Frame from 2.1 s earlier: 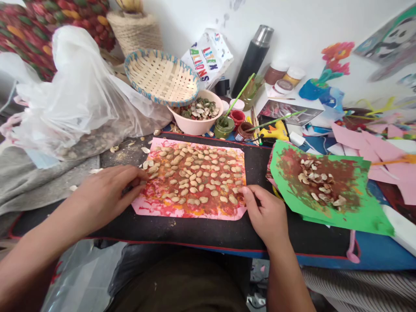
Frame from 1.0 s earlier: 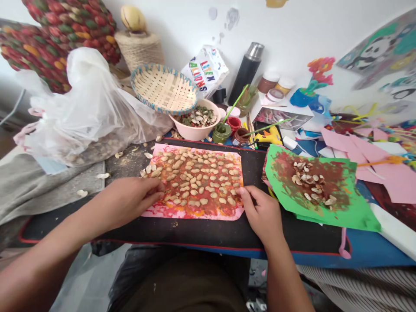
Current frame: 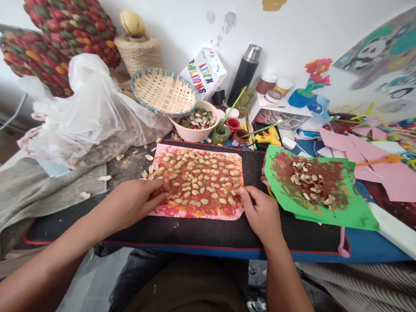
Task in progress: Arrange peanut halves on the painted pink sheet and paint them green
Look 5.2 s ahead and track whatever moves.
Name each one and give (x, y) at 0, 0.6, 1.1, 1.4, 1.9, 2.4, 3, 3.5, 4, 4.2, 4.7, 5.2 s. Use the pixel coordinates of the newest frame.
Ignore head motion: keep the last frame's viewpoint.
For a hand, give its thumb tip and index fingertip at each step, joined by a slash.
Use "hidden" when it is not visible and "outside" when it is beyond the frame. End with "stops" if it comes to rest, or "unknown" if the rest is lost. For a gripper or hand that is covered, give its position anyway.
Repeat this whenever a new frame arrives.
left hand: (168, 192)/(166, 193) (156, 178)/(156, 180) (159, 181)/(157, 185) (158, 182)/(158, 182) (159, 177)/(158, 179) (161, 184)/(162, 188) (164, 191)/(163, 192) (162, 174)/(158, 175) (165, 178)/(162, 182) (165, 173)/(161, 176) (166, 179)/(164, 178) (162, 162)/(160, 162)

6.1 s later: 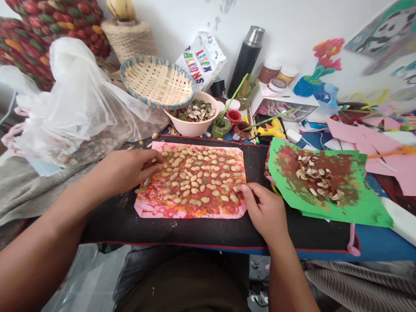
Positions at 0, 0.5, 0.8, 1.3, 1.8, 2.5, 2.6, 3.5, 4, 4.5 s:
left hand: (160, 166)/(160, 164) (154, 160)/(149, 158) (155, 159)/(151, 161) (161, 160)/(154, 164) (158, 158)/(152, 158) (150, 170)/(150, 171) (151, 169)/(149, 170) (141, 173)/(142, 174) (147, 179)/(143, 184) (151, 182)/(149, 185)

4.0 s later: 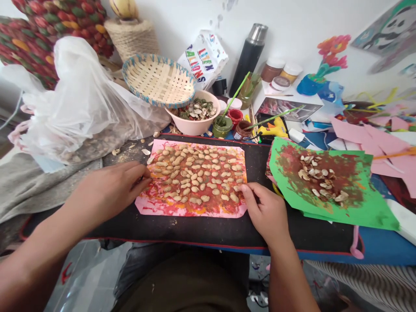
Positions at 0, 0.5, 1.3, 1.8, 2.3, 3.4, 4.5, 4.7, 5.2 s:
tan peanut shell half: (148, 177) (151, 177) (154, 177) (155, 178) (157, 180) stops
left hand: (147, 177)/(143, 182) (151, 180)/(150, 183) (152, 179)/(152, 181) (153, 175)/(149, 183) (153, 181)/(154, 182) (148, 192)/(151, 197) (150, 172)/(147, 179) (148, 178)/(148, 182) (131, 173)/(136, 171)

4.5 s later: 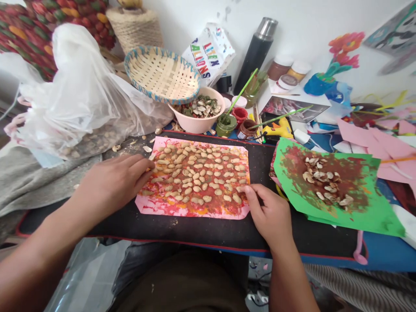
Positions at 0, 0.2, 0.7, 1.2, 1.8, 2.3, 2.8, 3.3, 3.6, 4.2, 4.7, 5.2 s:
tan peanut shell half: (152, 156) (152, 156) (152, 156) (152, 157) (158, 142) (163, 148) (166, 147) (171, 151) stops
left hand: (151, 170)/(148, 176) (149, 176)/(149, 179) (132, 170)/(137, 169) (144, 162)/(143, 162) (158, 142)/(156, 143) (157, 148)/(158, 149) (162, 148)/(163, 148) (162, 148)/(161, 149) (156, 137)/(153, 139) (159, 146)/(155, 146) (157, 146)/(158, 146) (155, 156)/(151, 156)

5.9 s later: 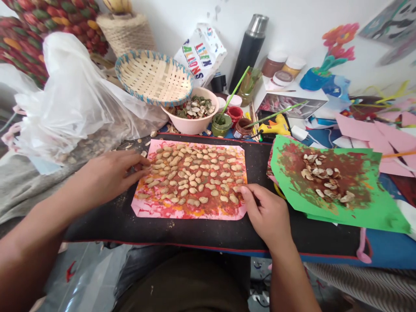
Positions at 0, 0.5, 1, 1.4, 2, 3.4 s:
pale peanut shell half: (144, 153) (143, 156) (150, 155) (152, 159) hidden hidden
left hand: (146, 168)/(146, 169) (141, 155)/(142, 155) (151, 155)/(145, 161) (150, 161)/(151, 162) (152, 158)/(147, 161) (143, 134)/(144, 139)
right hand: (242, 187)/(237, 195) (242, 187)/(237, 195) (242, 188)/(237, 195) (243, 187)/(237, 194) (242, 187)/(237, 195) (252, 187)/(246, 202)

